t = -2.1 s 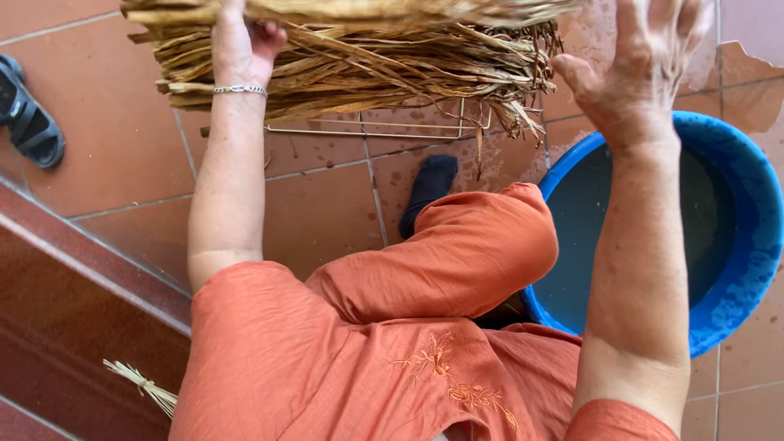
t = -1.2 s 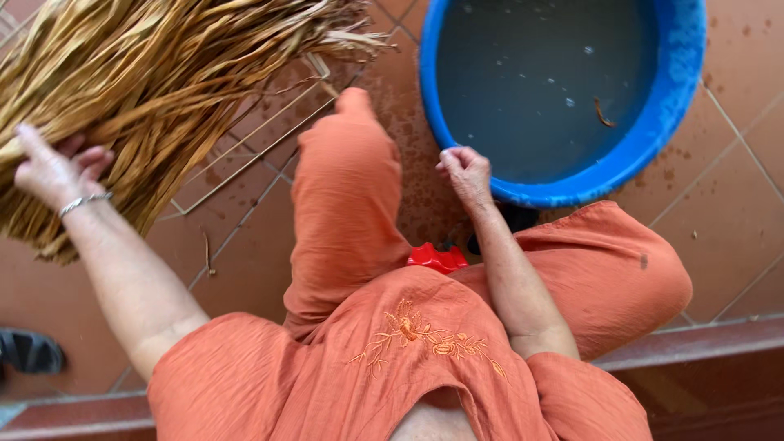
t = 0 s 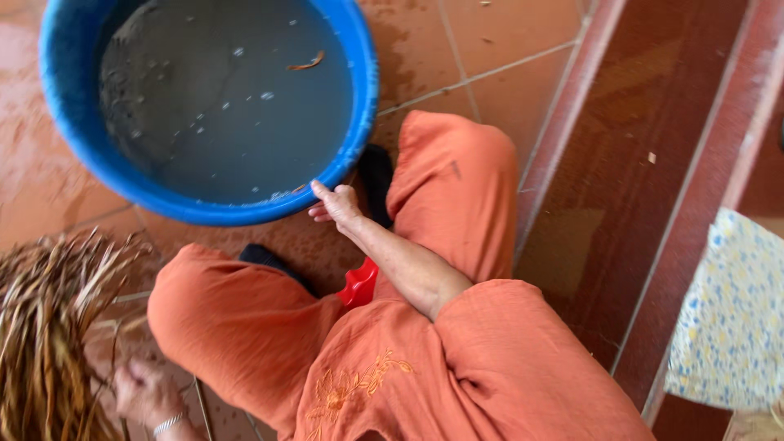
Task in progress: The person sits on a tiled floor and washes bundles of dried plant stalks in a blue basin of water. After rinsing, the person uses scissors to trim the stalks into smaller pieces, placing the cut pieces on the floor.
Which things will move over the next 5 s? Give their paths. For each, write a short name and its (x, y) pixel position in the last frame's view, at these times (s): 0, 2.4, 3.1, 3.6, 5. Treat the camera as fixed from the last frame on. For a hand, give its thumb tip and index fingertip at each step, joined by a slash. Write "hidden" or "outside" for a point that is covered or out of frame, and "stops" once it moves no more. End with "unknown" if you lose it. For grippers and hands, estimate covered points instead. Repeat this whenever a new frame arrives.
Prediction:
bundle of dried brown stalks: (49, 343) (49, 343) (49, 343) (49, 343) (105, 231)
metal wire frame: (153, 355) (153, 355) (153, 355) (153, 355) (187, 210)
left hand: (135, 359)/(133, 362) (276, 103)/(240, 103) outside outside (169, 98)/(160, 93)

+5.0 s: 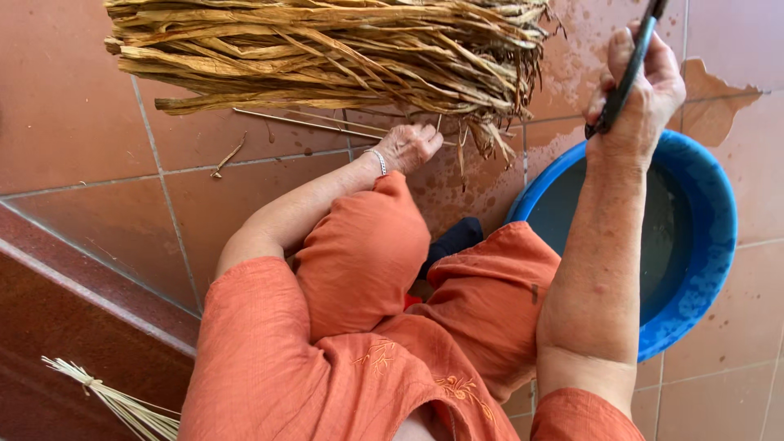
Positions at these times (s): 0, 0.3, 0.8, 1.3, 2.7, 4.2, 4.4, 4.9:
bundle of dried brown stalks: (331, 55) (352, 60) (249, 84) (220, 30) (269, 81) (457, 77) stops
metal wire frame: (337, 125) (278, 104) (321, 22) outside (349, 122) (495, 113) stops
large black scissors: (637, 55) (624, 53) outside outside (362, 142) (680, 112) (583, 154) (471, 162)
left hand: (432, 143)/(436, 138) (344, 138)/(351, 134) (113, 97)/(127, 91) (100, 63)/(115, 63) (101, 87)/(108, 105) (266, 79)/(280, 87) (333, 135)/(337, 134) (334, 123)/(321, 90)
right hand: (618, 35)/(623, 30) (614, 22)/(621, 22) (451, 11)/outside outside (332, 152)/(350, 140) (703, 132)/(648, 110) (617, 171)/(558, 159) (487, 164)/(455, 176)

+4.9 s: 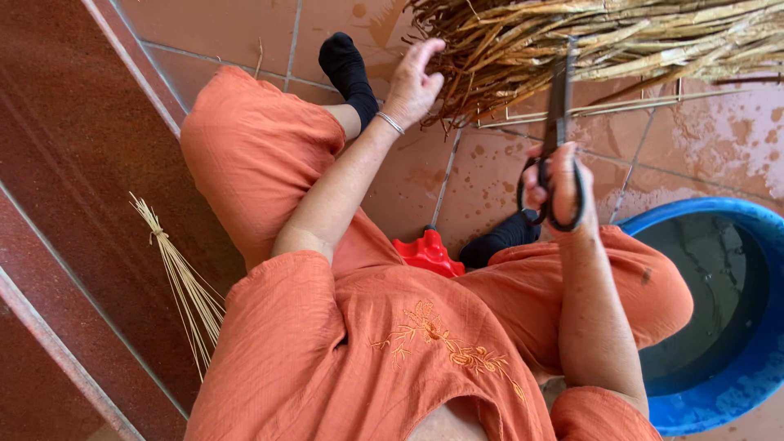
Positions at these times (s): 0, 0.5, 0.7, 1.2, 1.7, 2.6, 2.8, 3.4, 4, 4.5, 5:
bundle of dried brown stalks: (588, 43) (588, 43) (588, 43) (588, 43) (517, 86) (595, 59) (605, 56) (651, 55) stops
metal wire frame: (594, 108) (594, 108) (594, 108) (594, 108) (587, 126) (620, 113) stops
large black scissors: (555, 141) (507, 162) (498, 154) (494, 141) (672, 176) (719, 182) (659, 173) (550, 166) (559, 154) (527, 160) (514, 159)
left hand: (441, 67)/(445, 31) (445, 88)/(449, 88) (449, 96)/(452, 98) (447, 106)/(449, 105) (503, 141)/(504, 140) (590, 105)/(589, 102) (561, 101)/(571, 95) (530, 85)/(531, 64) (511, 94)/(514, 97) (504, 109)/(501, 113) (470, 149)/(471, 148)
right hand: (571, 145)/(532, 152) (516, 158)/(493, 174) (506, 153)/(486, 168) (489, 142)/(479, 161) (702, 182)/(640, 162) (747, 197)/(678, 174) (681, 178)/(630, 168) (558, 165)/(530, 176) (558, 156)/(537, 161) (534, 164)/(511, 170) (508, 173)/(505, 184)

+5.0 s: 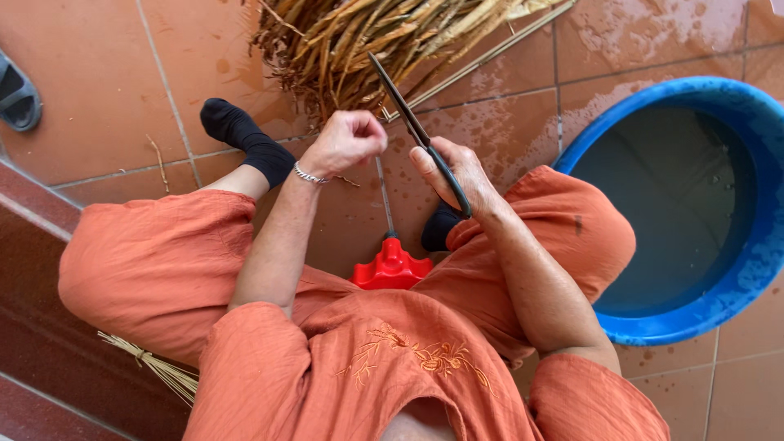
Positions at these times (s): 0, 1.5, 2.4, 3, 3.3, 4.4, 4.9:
large black scissors: (419, 135) (469, 164) (432, 177) (457, 155) (464, 153) (456, 151) (451, 151)
left hand: (379, 140)/(379, 139) (388, 137)/(389, 138) (378, 172)/(383, 162) (390, 108)/(381, 101) (387, 109)/(385, 113) (395, 124)/(392, 115) (383, 133)/(393, 127)
right hand: (417, 153)/(425, 163) (469, 193)/(478, 167) (434, 198)/(450, 193) (446, 159)/(468, 182) (459, 160)/(469, 170) (459, 151)/(457, 169) (454, 150)/(451, 169)

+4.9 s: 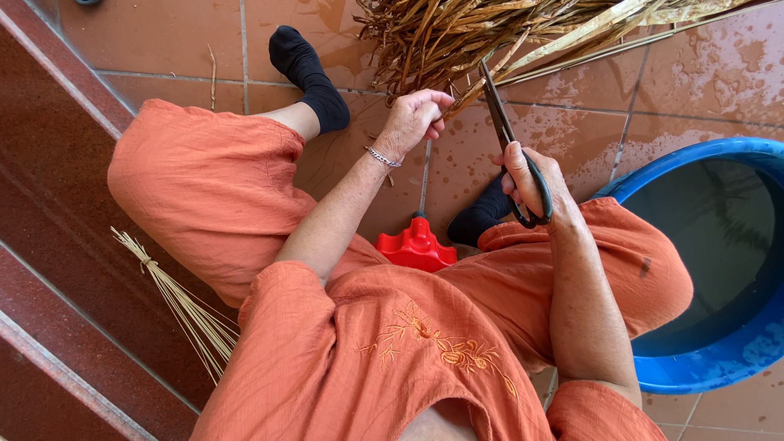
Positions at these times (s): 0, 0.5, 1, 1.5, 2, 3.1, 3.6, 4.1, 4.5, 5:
large black scissors: (507, 145) (510, 144) (514, 144) (515, 142) (509, 139) (502, 142) (493, 152) (510, 136) (530, 133) (526, 133)
left hand: (438, 107)/(450, 103) (457, 83)/(459, 96) (459, 92)/(455, 95) (453, 93)/(457, 109) (453, 102)/(453, 110) (447, 104)/(448, 113) (435, 103)/(438, 110) (433, 112)/(436, 120) (427, 140)/(426, 142) (440, 91)/(434, 81)
right hand: (513, 142)/(499, 164) (517, 144)/(501, 162) (540, 134)/(496, 163) (535, 126)/(494, 156) (542, 126)/(486, 152) (529, 135)/(480, 158) (523, 146)/(470, 165) (544, 127)/(486, 150) (552, 128)/(504, 144) (531, 136)/(507, 145)

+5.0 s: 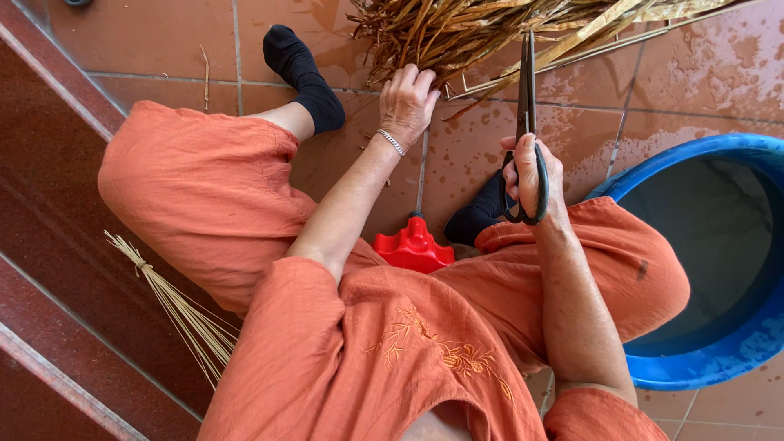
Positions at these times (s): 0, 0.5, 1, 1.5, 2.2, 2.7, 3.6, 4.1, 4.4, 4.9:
large black scissors: (524, 132) (504, 156) (500, 147) (523, 138) (515, 165) (496, 154) (500, 147) (529, 135) (523, 134) (515, 149)
left hand: (438, 91)/(432, 80) (439, 95)/(444, 96) (454, 126)/(455, 126) (456, 95)/(446, 82) (445, 100)/(447, 99) (443, 112)/(437, 110) (452, 133)/(448, 127) (425, 100)/(427, 94) (436, 98)/(431, 91) (430, 100)/(430, 98)
right hand: (529, 136)/(505, 145) (517, 156)/(494, 176) (510, 148)/(488, 170) (527, 141)/(503, 158) (515, 173)/(509, 176) (503, 156)/(491, 174) (500, 153)/(490, 169) (511, 146)/(518, 126) (512, 145)/(510, 136) (519, 157)/(502, 166)

